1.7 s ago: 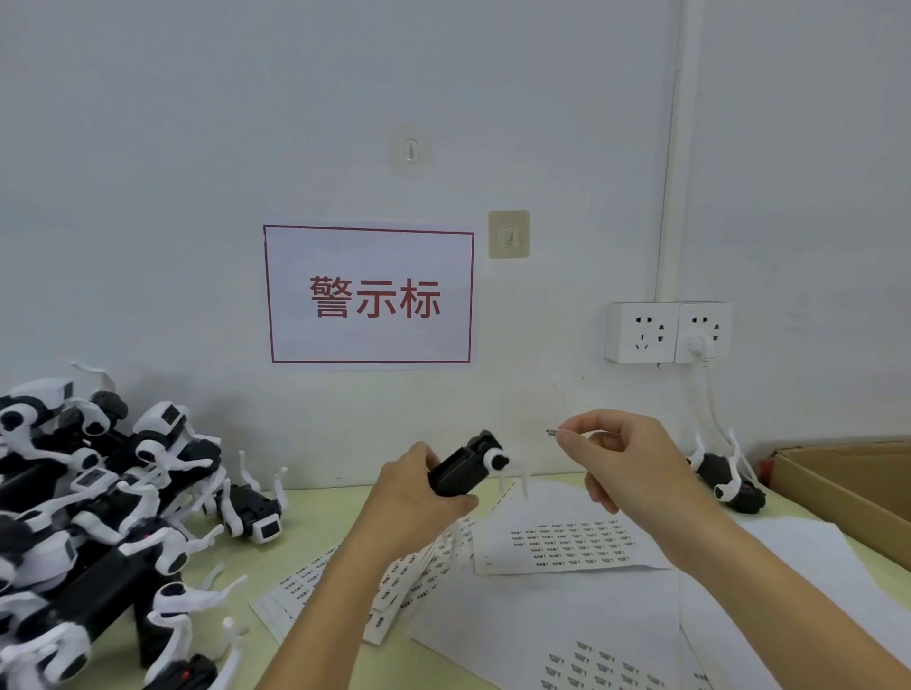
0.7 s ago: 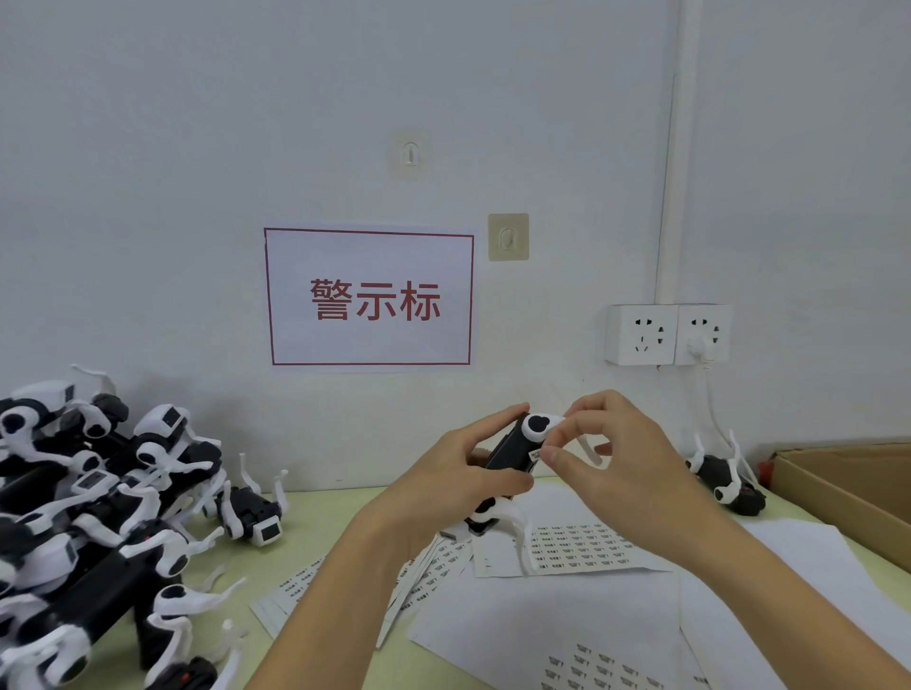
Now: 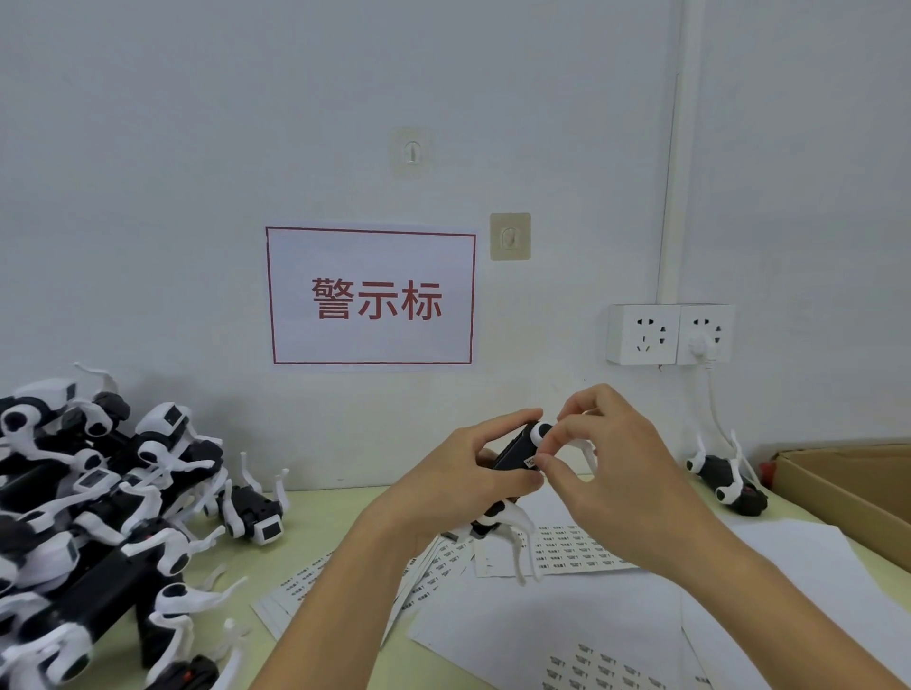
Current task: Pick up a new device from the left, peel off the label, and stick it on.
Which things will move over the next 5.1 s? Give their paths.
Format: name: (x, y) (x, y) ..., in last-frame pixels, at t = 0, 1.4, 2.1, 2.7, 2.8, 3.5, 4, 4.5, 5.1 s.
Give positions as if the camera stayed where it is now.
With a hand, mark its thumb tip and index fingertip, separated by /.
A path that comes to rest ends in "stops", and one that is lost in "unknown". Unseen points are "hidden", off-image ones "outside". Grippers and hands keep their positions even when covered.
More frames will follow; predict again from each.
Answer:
left hand: (545, 470)/(550, 403) (536, 483)/(549, 407) (543, 455)/(551, 402) (540, 455)/(554, 402) (540, 452)/(552, 401) (541, 456)/(556, 405) (541, 459)/(558, 405) (556, 455)/(570, 397) (547, 462)/(562, 394)
right hand: (534, 454)/(535, 460) (536, 452)/(535, 459) (535, 453)/(531, 455) (535, 454)/(533, 453) (536, 454)/(532, 452) (539, 450)/(538, 448) (534, 446)/(556, 454) (542, 450)/(534, 411) (539, 428)/(521, 421)

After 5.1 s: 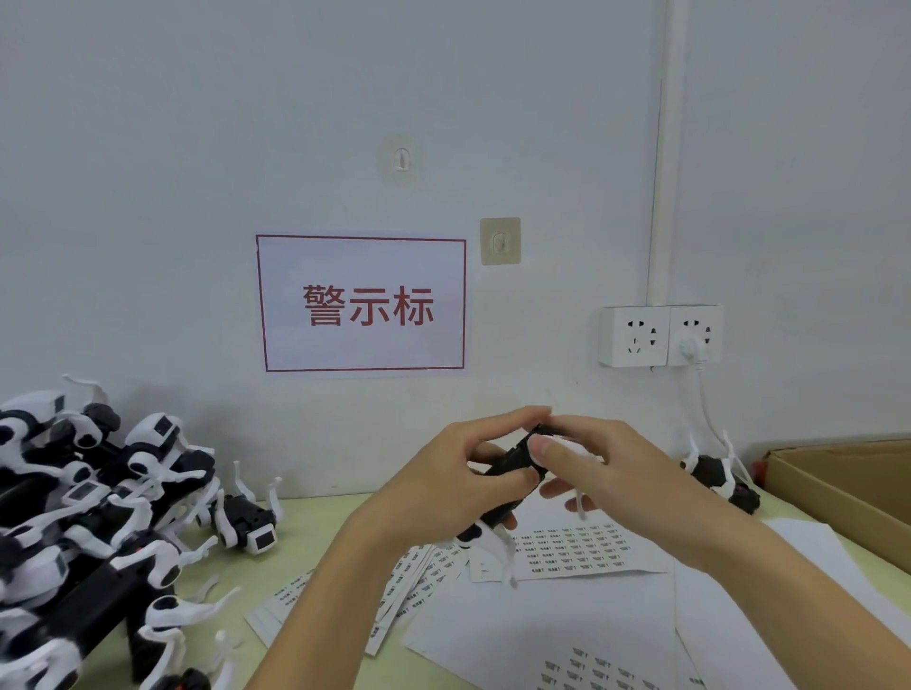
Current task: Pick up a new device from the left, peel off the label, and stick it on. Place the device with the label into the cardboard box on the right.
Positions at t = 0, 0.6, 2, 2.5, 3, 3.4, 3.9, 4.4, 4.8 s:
black and white robot dog toy: (243, 521) (243, 521) (243, 521) (243, 521) (243, 521) (313, 487) (462, 414) (468, 506) (450, 515)
left hand: (538, 467)/(551, 398) (538, 478)/(532, 428) (464, 473)/(483, 470) (391, 522)/(389, 484) (264, 511)/(277, 471) (278, 489)/(290, 444) (427, 404)/(400, 420) (456, 519)/(432, 485) (451, 532)/(441, 499)
right hand: (529, 432)/(511, 426) (531, 449)/(524, 443) (700, 511)/(679, 516) (683, 538)/(662, 546) (681, 538)/(659, 547) (680, 538)/(658, 545) (680, 536)/(659, 544) (673, 540)/(650, 544) (592, 523)/(571, 515)

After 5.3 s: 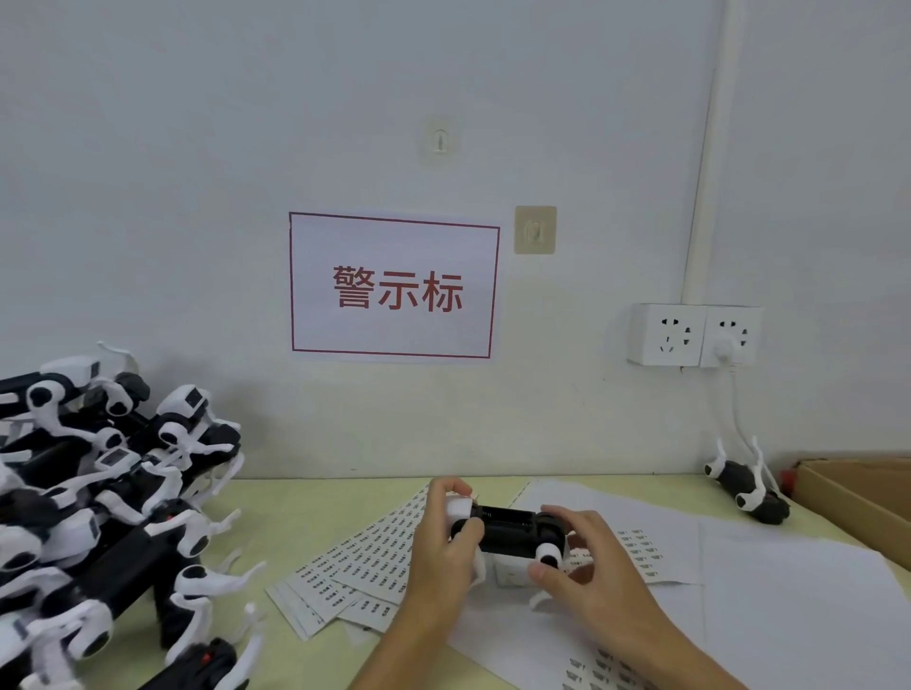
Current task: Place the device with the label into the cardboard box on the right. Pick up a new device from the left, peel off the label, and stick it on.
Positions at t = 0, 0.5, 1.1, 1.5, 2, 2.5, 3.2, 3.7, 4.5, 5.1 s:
black and white robot dog toy: (505, 531) (507, 529) (539, 510) (519, 508) (454, 502) (441, 507) (429, 508) stops
white sheet of labels: (626, 555) (626, 555) (626, 555) (626, 555) (626, 555) (626, 555) (599, 562) (605, 563) (601, 523) (590, 524)
left hand: (479, 522)/(481, 499) (471, 530)/(480, 493) (517, 498)/(515, 480) (479, 482)/(491, 493) (434, 511)/(427, 477) (417, 481)/(424, 467) (599, 613)/(611, 589) (597, 612)/(611, 589) (572, 567)/(590, 576) (565, 546)/(567, 546)
right hand: (527, 563)/(537, 509) (523, 560)/(534, 504) (581, 507)/(542, 513) (595, 502)/(555, 504) (615, 503)/(593, 488) (655, 500)/(650, 501) (618, 560)/(663, 542) (618, 565)/(663, 556) (580, 515)/(578, 541) (568, 539)/(564, 557)

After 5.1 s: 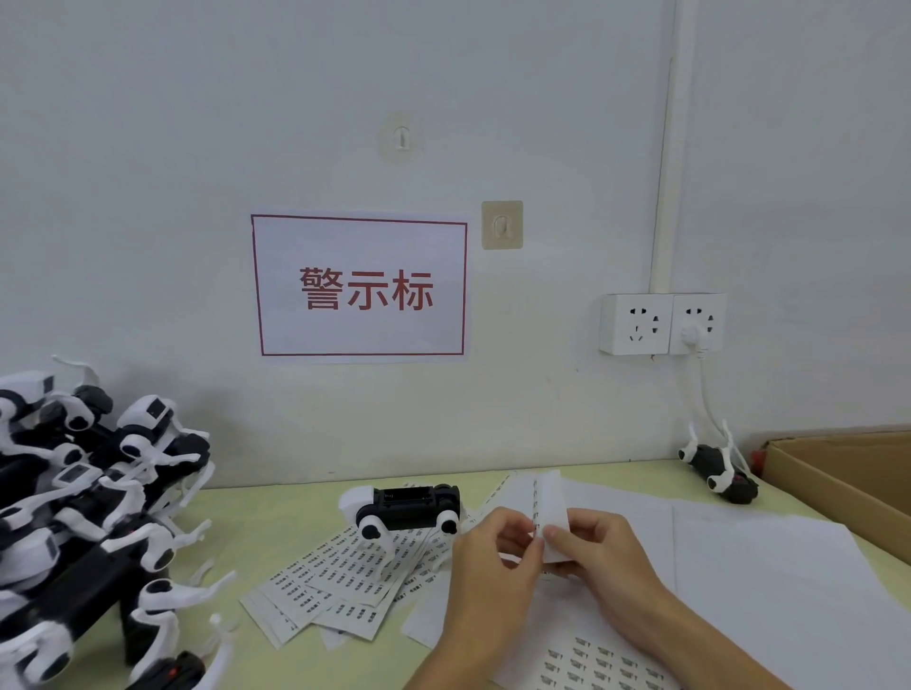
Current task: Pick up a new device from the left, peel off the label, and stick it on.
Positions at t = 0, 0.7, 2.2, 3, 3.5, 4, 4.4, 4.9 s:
white sheet of labels: (544, 515) (538, 523) (543, 523) (540, 520) (535, 522) (562, 541) stops
left hand: (538, 537)/(539, 537) (534, 539)/(537, 550) (524, 540)/(532, 552) (521, 536)/(524, 547) (507, 539)/(514, 554) (496, 533)/(506, 547) (496, 530)/(508, 544) (503, 528)/(521, 523)
right hand: (542, 530)/(539, 548) (534, 538)/(564, 577) (536, 535)/(560, 575) (538, 535)/(546, 571) (538, 532)/(561, 564) (587, 525)/(559, 511) (529, 561)/(481, 535) (552, 549)/(514, 535)

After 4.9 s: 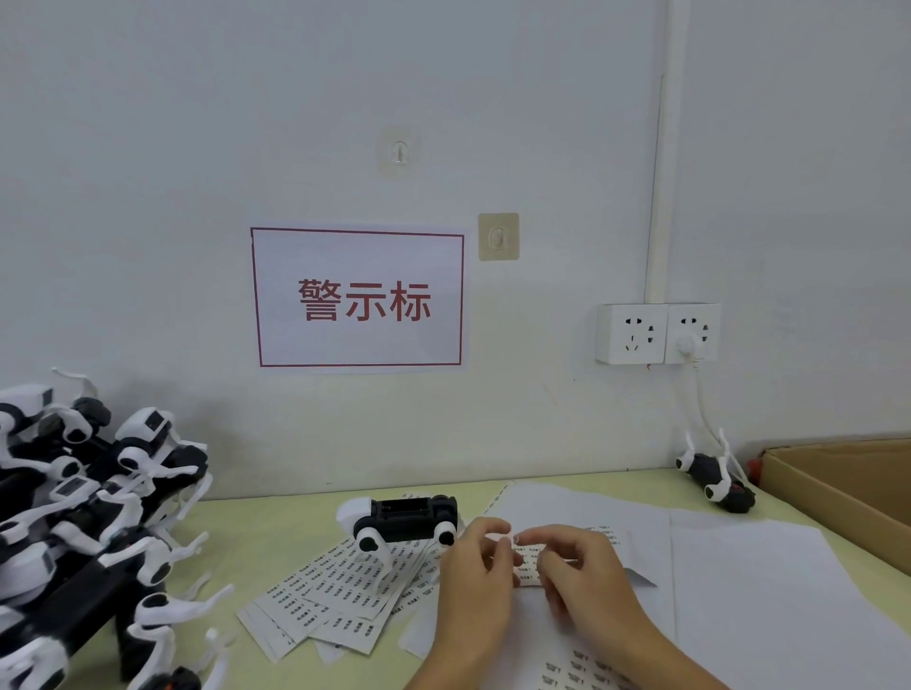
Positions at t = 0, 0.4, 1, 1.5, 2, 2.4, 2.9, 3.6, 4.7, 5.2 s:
black and white robot dog toy: (400, 519) (400, 519) (400, 519) (400, 519) (400, 519) (400, 519) (400, 519) (419, 516) (488, 556) (481, 558)
small printed label: (511, 539) (518, 541) (520, 542) (521, 545) (523, 547) (521, 545) (548, 529) (546, 526) (570, 515) (521, 506)
left hand: (500, 539)/(519, 534) (513, 545)/(526, 544) (515, 545)/(527, 550) (518, 551)/(529, 557) (515, 550)/(528, 554) (513, 549)/(527, 552) (506, 537)/(524, 519) (415, 520)/(427, 457) (517, 550)/(491, 500) (510, 556)/(494, 488)
right hand: (549, 560)/(511, 546) (550, 562)/(516, 551) (554, 566)/(517, 551) (525, 549)/(519, 557) (522, 550)/(521, 563) (524, 547)/(521, 564) (557, 524)/(548, 534) (557, 530)/(543, 532) (580, 529)/(566, 516) (524, 502)/(524, 507)

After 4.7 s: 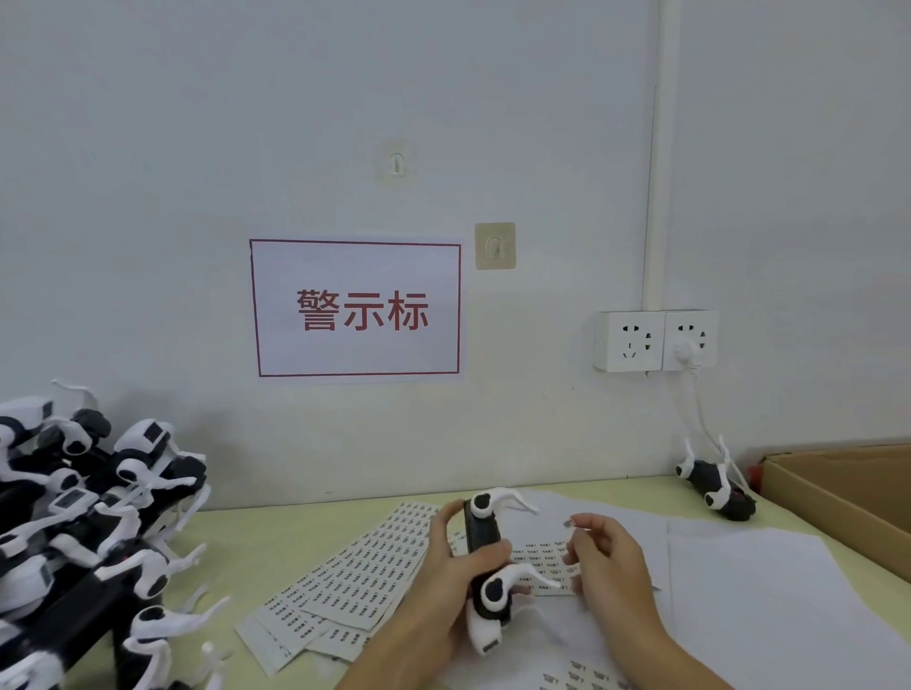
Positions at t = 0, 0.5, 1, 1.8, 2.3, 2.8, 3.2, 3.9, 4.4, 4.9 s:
small printed label: (568, 524) (518, 515) (500, 537) (498, 540) stops
left hand: (514, 560)/(489, 510) (507, 566)/(491, 497) (512, 577)/(498, 492) (508, 563)/(508, 494) (508, 561)/(508, 493) (508, 564)/(506, 492) (512, 537)/(504, 488) (505, 542)/(506, 495) (509, 542)/(505, 493) (505, 565)/(503, 496)
right hand: (578, 538)/(564, 525) (521, 512)/(521, 516) (501, 528)/(499, 538) (499, 534)/(495, 537) (499, 537)/(495, 547) (498, 538)/(493, 548) (499, 536)/(493, 547) (495, 540)/(492, 542) (495, 543)/(492, 539) (513, 529)/(519, 501)

